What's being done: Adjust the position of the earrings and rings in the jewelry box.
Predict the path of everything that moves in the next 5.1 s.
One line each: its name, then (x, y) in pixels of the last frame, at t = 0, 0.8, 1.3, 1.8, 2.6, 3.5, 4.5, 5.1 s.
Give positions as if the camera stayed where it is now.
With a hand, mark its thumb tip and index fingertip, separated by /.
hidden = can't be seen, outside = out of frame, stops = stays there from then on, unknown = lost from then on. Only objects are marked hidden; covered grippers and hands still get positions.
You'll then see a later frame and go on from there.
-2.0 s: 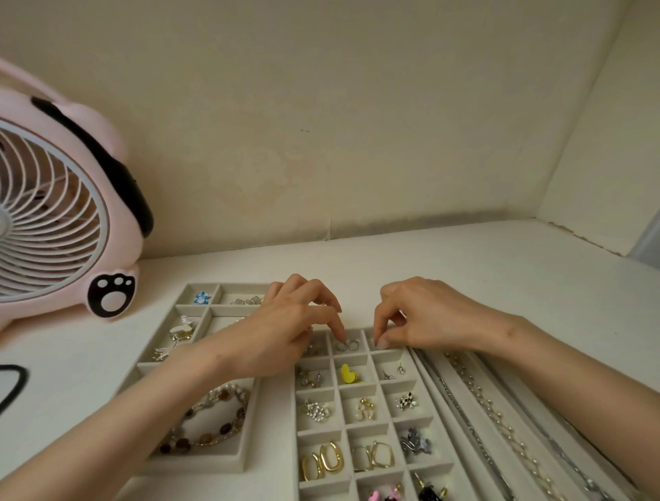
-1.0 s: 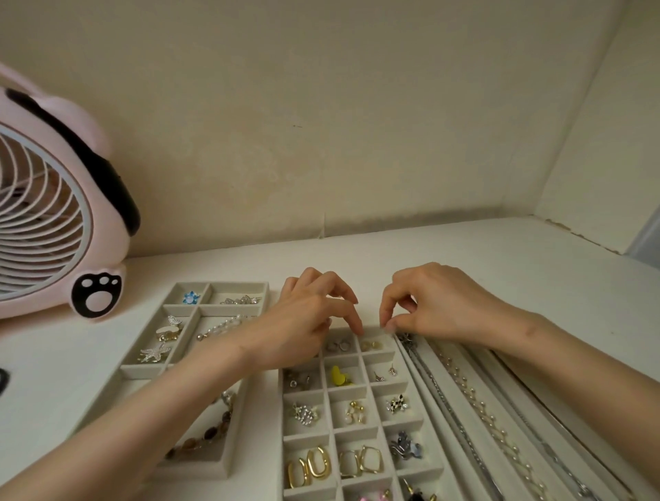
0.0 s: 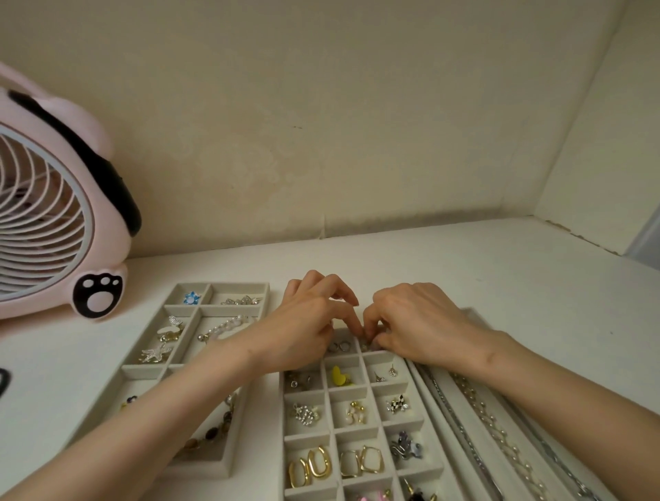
yellow heart earring: (336, 372) (336, 372) (336, 372) (336, 372) hidden (338, 375) (380, 335) (352, 368)
left hand: (324, 317)/(368, 327) (328, 316)/(366, 325) (321, 307)/(361, 317) (321, 304)/(360, 315) (354, 368)/(354, 360) (348, 362)/(345, 364) (334, 368)/(338, 371) (300, 367)/(290, 360)
right hand: (365, 329)/(357, 329) (367, 330)/(365, 332) (371, 330)/(364, 336) (383, 331)/(364, 343) (363, 339)/(367, 338) (347, 357)/(333, 357) (379, 323)/(385, 324) (358, 345)/(353, 350)

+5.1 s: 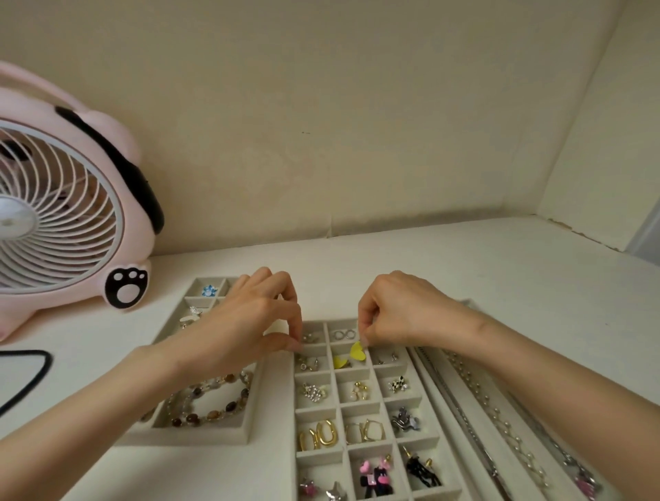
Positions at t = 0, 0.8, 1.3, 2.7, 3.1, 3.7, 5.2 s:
small silver stud earring: (303, 366) (303, 366) (301, 363) (291, 325) (285, 334) (304, 365) (304, 366)
small silver stud earring: (315, 366) (315, 366) (315, 366) (306, 362) (304, 341) (372, 320) (314, 357)
left hand: (309, 349)/(300, 344) (311, 355)/(310, 347) (303, 351)/(306, 346) (305, 317)/(300, 313) (294, 323)/(290, 323) (315, 347)/(319, 346) (291, 311)/(284, 315)
right hand: (362, 331)/(358, 336) (337, 344)/(337, 337) (313, 339)/(304, 341) (307, 350)/(296, 347) (305, 340)/(302, 341) (377, 318)/(362, 316) (313, 356)/(306, 349)

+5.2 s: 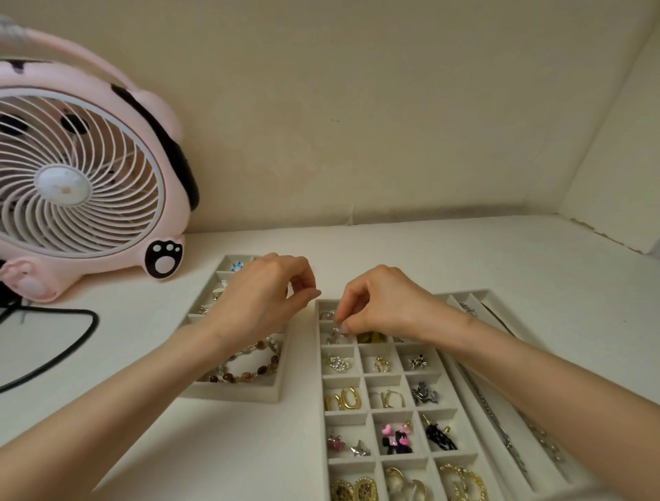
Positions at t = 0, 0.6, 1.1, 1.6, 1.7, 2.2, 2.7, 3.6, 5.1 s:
small silver stud earring: (338, 332) (337, 315) (341, 321) (343, 328) (342, 326) (341, 339) (339, 338) hidden hidden
silver rhinestone cluster earring: (343, 366) (343, 366) (343, 366) (343, 366) (343, 366) (343, 366) (343, 366) (350, 357) (357, 356)
left hand: (320, 287)/(313, 291) (343, 308)/(339, 311) (345, 309)/(343, 313) (335, 294)/(328, 311) (326, 288)/(323, 304) (318, 288)/(317, 303) (317, 295)/(313, 305) (334, 338)/(334, 333) (350, 339)/(355, 330)
right hand: (338, 330)/(332, 323) (343, 316)/(342, 311) (346, 325)/(349, 318) (343, 329)/(343, 321) (341, 327)/(341, 320) (349, 332)/(340, 331) (347, 320)/(341, 320) (346, 343)/(344, 347) (355, 343)/(356, 344)

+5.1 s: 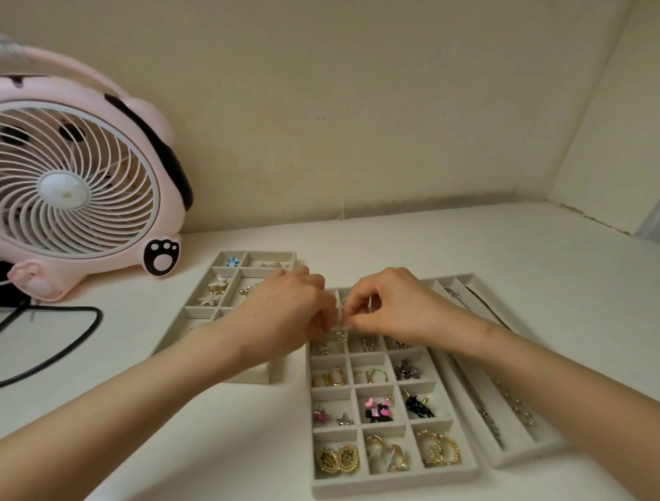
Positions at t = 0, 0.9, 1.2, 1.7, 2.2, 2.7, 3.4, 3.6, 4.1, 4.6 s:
silver rhinestone cluster earring: (341, 337) (332, 345) (340, 329) (334, 322) (328, 344) (330, 350) stops
left hand: (337, 323)/(341, 315) (285, 329)/(327, 349) (282, 322)/(326, 344) (301, 322)/(327, 330) (301, 323)/(322, 338) (295, 326)/(318, 344) (308, 314)/(340, 327) (314, 320)/(356, 332) (329, 322)/(369, 339) (329, 325)/(363, 342)
right hand: (340, 325)/(340, 326) (330, 333)/(325, 336) (341, 317)/(339, 318) (338, 321)/(335, 321) (329, 343)/(320, 335) (324, 344)/(320, 340) (351, 313)/(343, 315) (371, 321)/(358, 333) (380, 328)/(360, 342) (381, 326)/(357, 340)

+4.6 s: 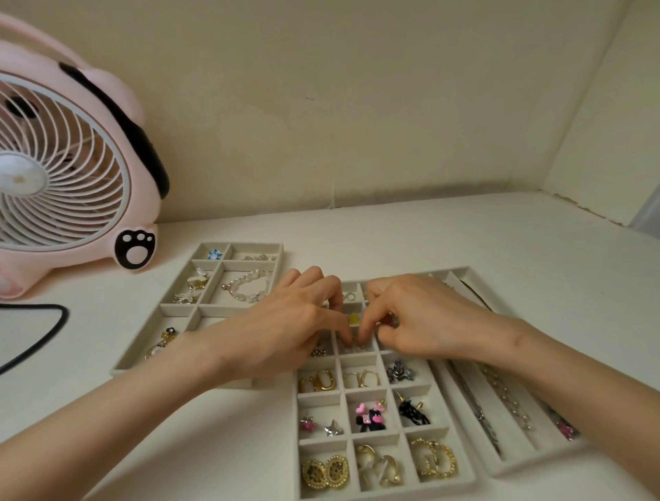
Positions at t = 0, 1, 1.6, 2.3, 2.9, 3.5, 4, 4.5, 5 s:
dark silver star earring: (404, 373) (404, 373) hidden hidden (407, 372) (413, 367) (411, 343) (405, 347) (395, 365)
left hand: (317, 325)/(354, 341) (325, 324)/(372, 338) (320, 360)/(353, 371) (257, 343)/(310, 374) (339, 336)/(379, 351) (381, 342)/(399, 344) (412, 359)/(406, 321) (410, 349)/(403, 321) (403, 352)/(405, 340)
right hand: (373, 325)/(348, 339) (388, 335)/(378, 340) (381, 348)/(353, 367) (366, 340)/(333, 358) (396, 366)/(396, 360) (402, 356)/(407, 358) (404, 332)/(409, 336) (403, 352)/(403, 341) (401, 365)/(405, 361)

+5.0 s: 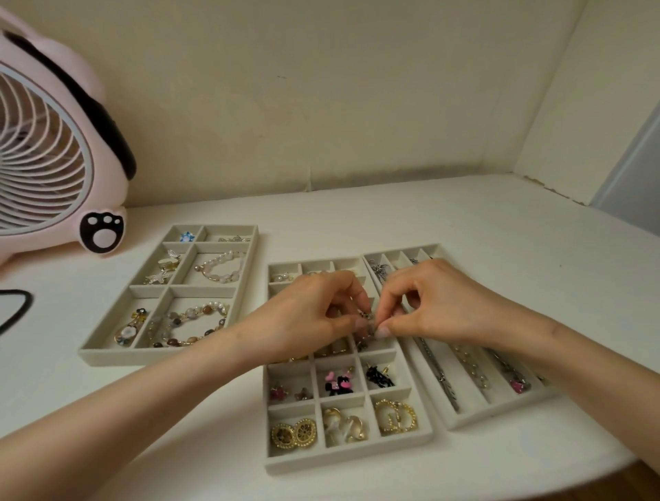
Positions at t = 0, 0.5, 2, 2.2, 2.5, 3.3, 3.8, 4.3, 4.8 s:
left hand: (370, 322)/(372, 312) (352, 300)/(361, 296) (379, 356)/(375, 348) (380, 360)/(377, 355) (380, 358)/(375, 355) (389, 357)/(378, 353) (358, 343)/(339, 346) (353, 345)/(335, 350) (306, 359)/(342, 375)
right hand: (368, 334)/(371, 330) (367, 342)/(374, 342) (367, 372)/(378, 362) (364, 366)/(370, 355) (372, 357)/(370, 353) (382, 343)/(374, 345) (366, 355)/(371, 351) (376, 360)/(384, 360) (356, 354)/(339, 364)

